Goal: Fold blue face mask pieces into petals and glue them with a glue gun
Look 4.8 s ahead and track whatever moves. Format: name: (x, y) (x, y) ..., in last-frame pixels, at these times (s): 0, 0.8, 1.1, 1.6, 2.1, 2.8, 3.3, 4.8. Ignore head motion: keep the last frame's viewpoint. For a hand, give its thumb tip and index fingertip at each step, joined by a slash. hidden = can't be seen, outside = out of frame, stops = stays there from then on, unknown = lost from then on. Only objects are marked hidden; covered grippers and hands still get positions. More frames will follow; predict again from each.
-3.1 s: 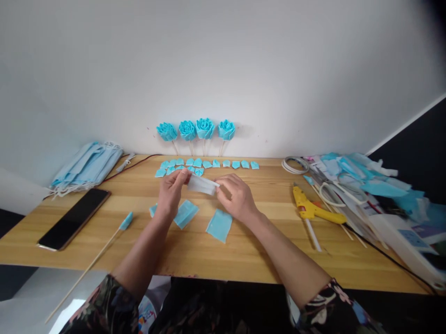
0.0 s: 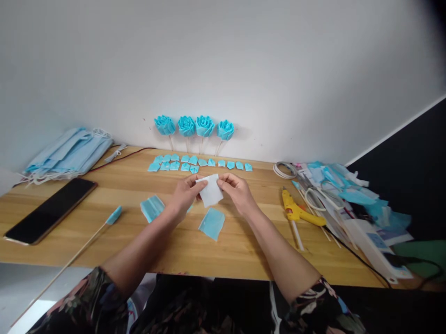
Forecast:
blue and white face mask piece: (210, 190) (208, 195) (208, 195) (210, 195) (212, 188) (199, 176) (205, 174) (208, 174)
left hand: (210, 180)/(207, 184) (209, 178)/(206, 185) (210, 180)/(206, 185) (206, 174)/(206, 174) (215, 186)/(211, 187) (202, 173)/(201, 172) (202, 173)/(204, 172) (210, 181)/(205, 174)
right hand: (217, 180)/(215, 181) (212, 185)/(211, 188) (213, 184)/(211, 187) (216, 182)/(216, 185) (221, 177)/(217, 178) (219, 184)/(213, 169) (214, 185)/(212, 187) (220, 178)/(221, 172)

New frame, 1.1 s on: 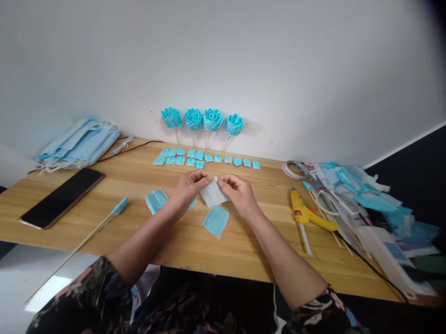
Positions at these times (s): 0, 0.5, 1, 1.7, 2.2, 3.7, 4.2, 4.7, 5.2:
blue and white face mask piece: (213, 192) (215, 192) (218, 184) (205, 171) (211, 171) (214, 170) (215, 174) (217, 171) (211, 171)
left hand: (216, 176)/(212, 181) (213, 171)/(213, 171) (221, 183)/(217, 184) (208, 169)/(208, 168) (208, 169)/(210, 168) (216, 177)/(211, 170) (215, 181)/(209, 172) (218, 178)/(217, 177) (212, 173)/(208, 181)
right hand: (219, 181)/(217, 184) (222, 179)/(222, 182) (228, 174)/(223, 175) (225, 181)/(219, 165) (220, 182)/(218, 184) (227, 175)/(228, 169) (221, 179)/(221, 164) (219, 182)/(219, 165) (234, 174)/(231, 159)

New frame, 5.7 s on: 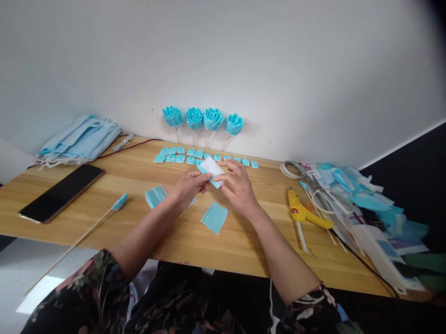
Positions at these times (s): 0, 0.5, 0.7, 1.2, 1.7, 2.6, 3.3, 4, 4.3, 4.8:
blue and white face mask piece: (212, 171) (211, 169) (211, 170) (215, 172) (220, 170) (217, 185) (216, 185) stops
right hand: (224, 182)/(213, 181) (217, 180)/(217, 180) (219, 178)/(220, 178) (220, 178)/(220, 165) (218, 178)/(219, 172) (221, 179)/(220, 178) (223, 182)/(218, 181) (223, 173)/(220, 183) (219, 179)/(221, 186) (216, 181)/(216, 186)

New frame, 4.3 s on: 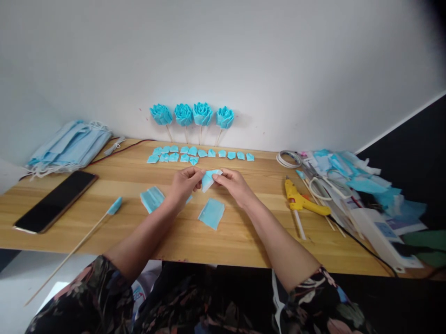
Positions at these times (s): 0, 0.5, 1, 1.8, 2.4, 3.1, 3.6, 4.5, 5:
blue and white face mask piece: (210, 179) (209, 178) (214, 172) (217, 180) (210, 170) stops
left hand: (208, 171)/(202, 181) (206, 171)/(203, 180) (208, 169)/(206, 179) (217, 180)/(210, 187) (209, 172)/(204, 180) (208, 171)/(204, 179) (211, 174)/(206, 181) (208, 175)/(203, 183) (207, 174)/(202, 180)
right hand: (212, 175)/(215, 181) (209, 178)/(210, 182) (218, 168)/(223, 179) (214, 170)/(218, 176) (213, 171)/(210, 171) (216, 170)/(218, 177) (213, 172)/(218, 181) (235, 151)/(226, 157) (315, 206)/(301, 192)

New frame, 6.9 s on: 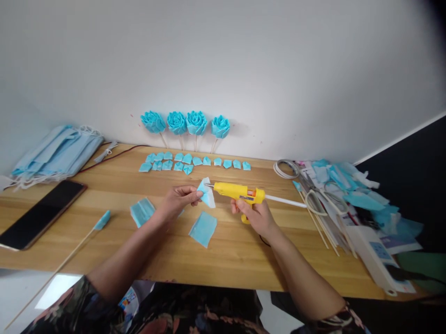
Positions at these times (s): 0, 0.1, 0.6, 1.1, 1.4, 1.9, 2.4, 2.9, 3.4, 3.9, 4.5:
blue and white face mask piece: (206, 193) (206, 193) (207, 194) (205, 191) (199, 183) (199, 183) (199, 182) (198, 182) (191, 178) (199, 185) (204, 193)
yellow hot glue gun: (240, 194) (240, 194) (239, 195) (236, 197) (242, 195) (238, 196) (237, 198) (236, 199) (232, 203) (245, 192) (245, 193)
left hand: (203, 193)/(197, 203) (204, 194)/(198, 203) (205, 194)/(199, 203) (202, 191)/(196, 201) (196, 184)/(192, 195) (196, 184)/(192, 195) (195, 183)/(192, 194) (195, 183)/(191, 194) (190, 179)/(186, 189) (196, 185)/(192, 196) (203, 191)/(197, 199)
right hand: (236, 200)/(233, 211) (236, 200)/(233, 211) (234, 201)/(237, 213) (232, 204)/(233, 210) (237, 202)/(233, 210) (234, 204)/(236, 215) (232, 205)/(240, 215) (232, 205)/(237, 214) (229, 209)/(229, 213) (238, 197)/(234, 207) (238, 198)/(237, 208)

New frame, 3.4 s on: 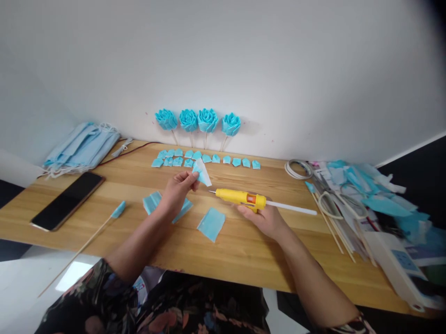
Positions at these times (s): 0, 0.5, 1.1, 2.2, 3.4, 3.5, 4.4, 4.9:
blue and white face mask piece: (201, 173) (209, 180) (214, 188) (215, 190) (203, 173) (203, 173) (204, 174) (216, 192)
yellow hot glue gun: (242, 199) (255, 188) (255, 189) (254, 187) (249, 192) (248, 192) (259, 187) (256, 189)
left hand: (200, 173)/(196, 184) (206, 179)/(202, 191) (212, 186)/(206, 193) (214, 189)/(207, 197) (201, 175)/(198, 184) (200, 174)/(198, 184) (200, 175)/(197, 183) (213, 190)/(207, 198)
right hand: (238, 205)/(238, 209) (248, 193)/(243, 203) (248, 194)/(246, 204) (248, 193)/(251, 207) (243, 198)/(243, 209) (243, 198)/(243, 210) (250, 194)/(245, 198) (249, 195)/(247, 208)

